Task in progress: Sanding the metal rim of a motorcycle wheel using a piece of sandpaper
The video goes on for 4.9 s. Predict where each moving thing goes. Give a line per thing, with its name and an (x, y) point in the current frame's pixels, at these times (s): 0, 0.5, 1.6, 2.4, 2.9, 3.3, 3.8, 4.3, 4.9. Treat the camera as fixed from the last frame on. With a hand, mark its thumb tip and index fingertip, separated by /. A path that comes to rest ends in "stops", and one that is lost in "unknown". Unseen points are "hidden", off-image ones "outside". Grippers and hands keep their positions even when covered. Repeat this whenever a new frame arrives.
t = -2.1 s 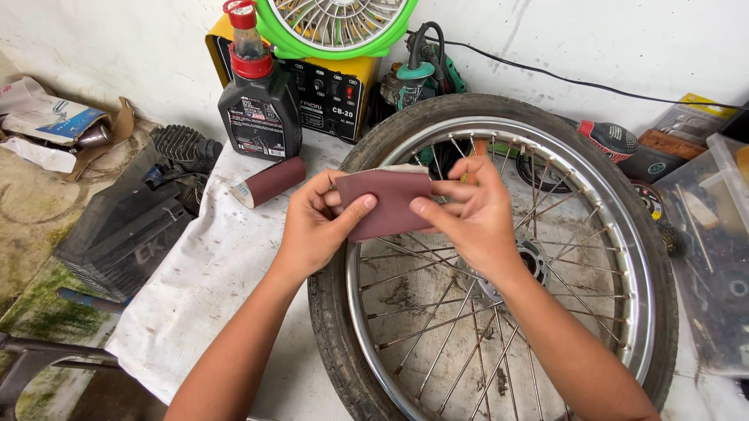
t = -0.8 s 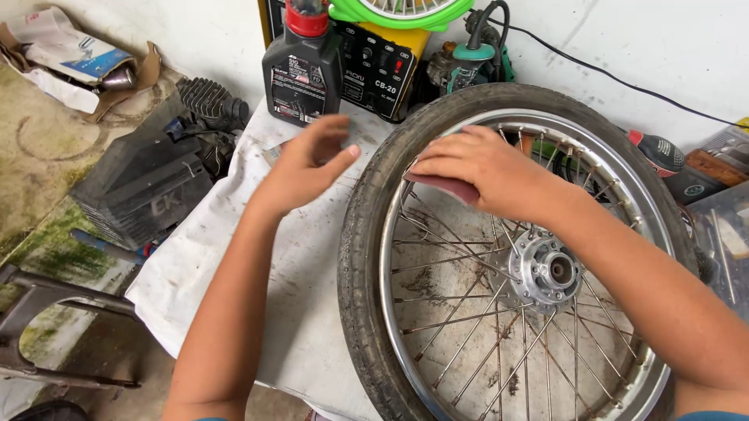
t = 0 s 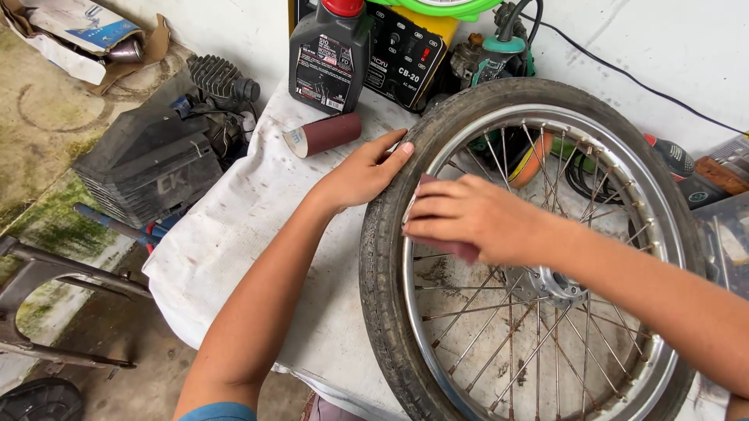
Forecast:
folded maroon sandpaper piece: (442, 229) (443, 228) (440, 211) (497, 202) (482, 218) (429, 174) (445, 197) (451, 187) (440, 229)
left hand: (413, 139)/(410, 127) (411, 141)/(406, 130) (412, 141)/(409, 130) (469, 195)/(456, 205) (487, 217)/(508, 205) (407, 198)/(434, 154) (421, 225)/(445, 172) (428, 219)/(444, 163) (414, 264)/(448, 201)
right hand: (447, 236)/(406, 233) (446, 235)/(405, 232) (452, 214)/(430, 213) (493, 221)/(495, 176) (469, 229)/(463, 199) (502, 198)/(510, 191) (516, 222)/(518, 216) (516, 223)/(521, 221) (516, 228)/(517, 228)

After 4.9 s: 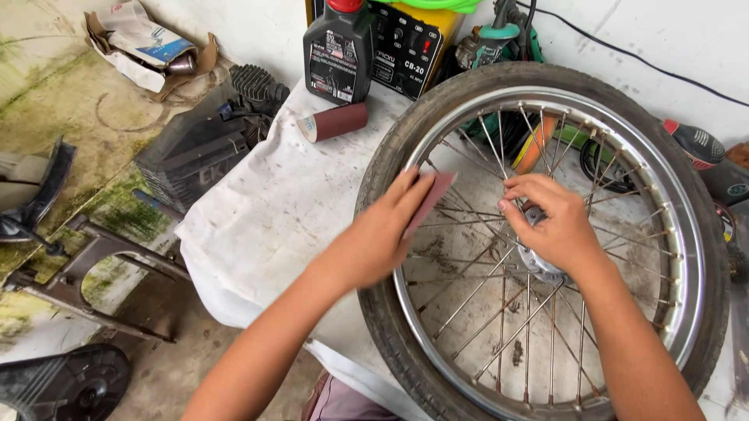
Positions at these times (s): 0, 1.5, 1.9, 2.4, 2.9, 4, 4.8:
folded maroon sandpaper piece: (426, 201) (458, 203) (438, 193) (426, 270) (430, 234) (421, 244) (467, 280)
left hand: (402, 234)/(433, 175) (443, 213)/(477, 186) (411, 217)/(448, 172) (407, 295)/(440, 250) (415, 255)/(442, 214) (411, 262)/(440, 220) (452, 298)/(476, 250)
right hand: (505, 205)/(506, 204) (505, 211)/(509, 208) (506, 210)/(508, 208) (505, 212)/(508, 211) (506, 213)/(510, 212) (505, 212)/(508, 212) (506, 221)/(506, 211)

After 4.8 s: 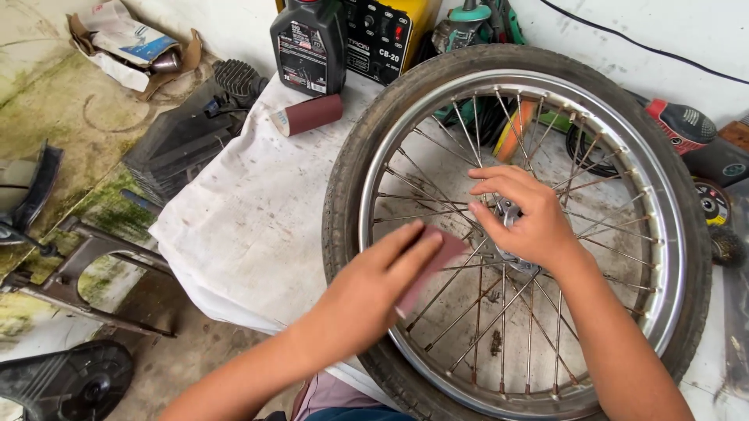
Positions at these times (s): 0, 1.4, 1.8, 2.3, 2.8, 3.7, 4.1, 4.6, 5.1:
folded maroon sandpaper piece: (428, 265) (376, 168) (375, 147) (379, 138) (374, 183) (371, 161) (357, 197) (361, 218) (375, 183)
left hand: (416, 283)/(434, 235) (317, 233)/(323, 198) stops
right hand: (472, 205)/(472, 195) (404, 201)/(361, 217) (392, 202)/(368, 211) (390, 174)/(358, 177) (387, 228)/(370, 248) (369, 230)/(367, 235) (367, 265)/(364, 271) (372, 283)/(374, 292) (376, 241)/(354, 246)

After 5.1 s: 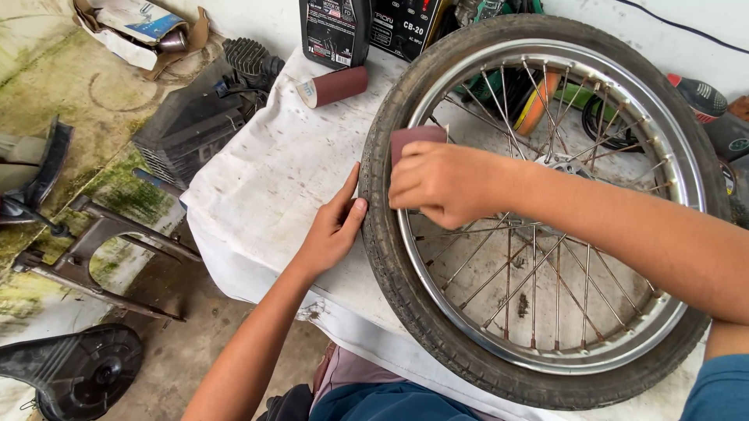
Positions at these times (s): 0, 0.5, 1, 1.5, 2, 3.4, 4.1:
folded maroon sandpaper piece: (417, 145) (414, 140) (408, 161) (417, 179) hidden (438, 114) (443, 143)
right hand: (417, 202)/(395, 207) (417, 191)/(409, 205) (413, 214)/(408, 224) (420, 232)/(405, 242) (462, 181)/(426, 178) (405, 140)/(393, 120) (402, 160)/(386, 144)

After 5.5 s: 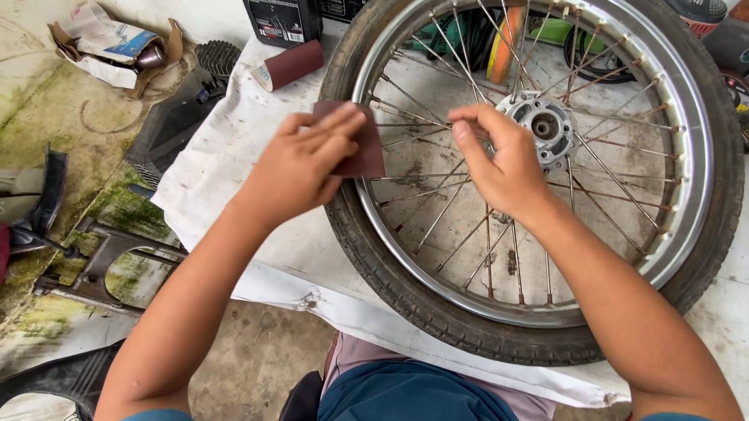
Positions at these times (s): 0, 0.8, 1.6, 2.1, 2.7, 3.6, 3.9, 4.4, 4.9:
folded maroon sandpaper piece: (351, 139) (385, 245) (390, 250) (377, 245) (358, 217) (346, 194) (332, 171) (361, 250) (336, 208)
left hand: (343, 164)/(351, 154) (392, 266)/(411, 260) (387, 281)/(413, 249) (387, 275)/(400, 253) (367, 230)/(372, 221) (362, 217)/(373, 204) (347, 200)/(353, 179) (363, 281)/(377, 254) (352, 219)/(355, 219)
right hand: (463, 127)/(448, 120) (469, 136)/(448, 136) (468, 138)/(448, 134) (464, 144)/(447, 140) (468, 139)/(446, 140) (443, 151)/(441, 149) stops

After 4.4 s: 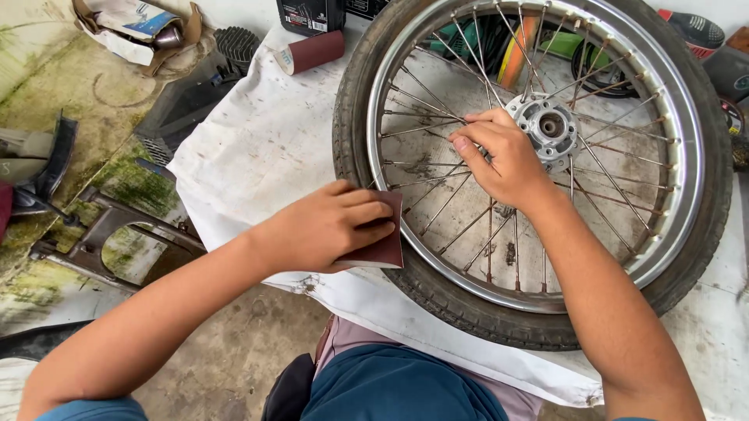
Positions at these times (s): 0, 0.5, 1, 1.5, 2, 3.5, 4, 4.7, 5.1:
folded maroon sandpaper piece: (371, 229) (352, 186) (351, 173) (345, 177) (361, 218) (404, 225) (415, 167) (434, 162) (418, 198)
left hand: (370, 259)/(386, 234) (366, 197)/(368, 198) (363, 186)/(369, 179) (352, 191)/(366, 184) (374, 225)/(374, 224) (414, 249)/(397, 205) (459, 146)/(425, 117) (415, 179)/(406, 178) (367, 182)/(369, 140)
right hand: (459, 140)/(455, 143) (458, 141)/(454, 143) (458, 141)/(452, 146) (457, 141)/(453, 146) (458, 141)/(456, 146) (462, 139)/(455, 142) (439, 171)/(438, 172) (429, 183)/(438, 148) (393, 213)/(442, 189)

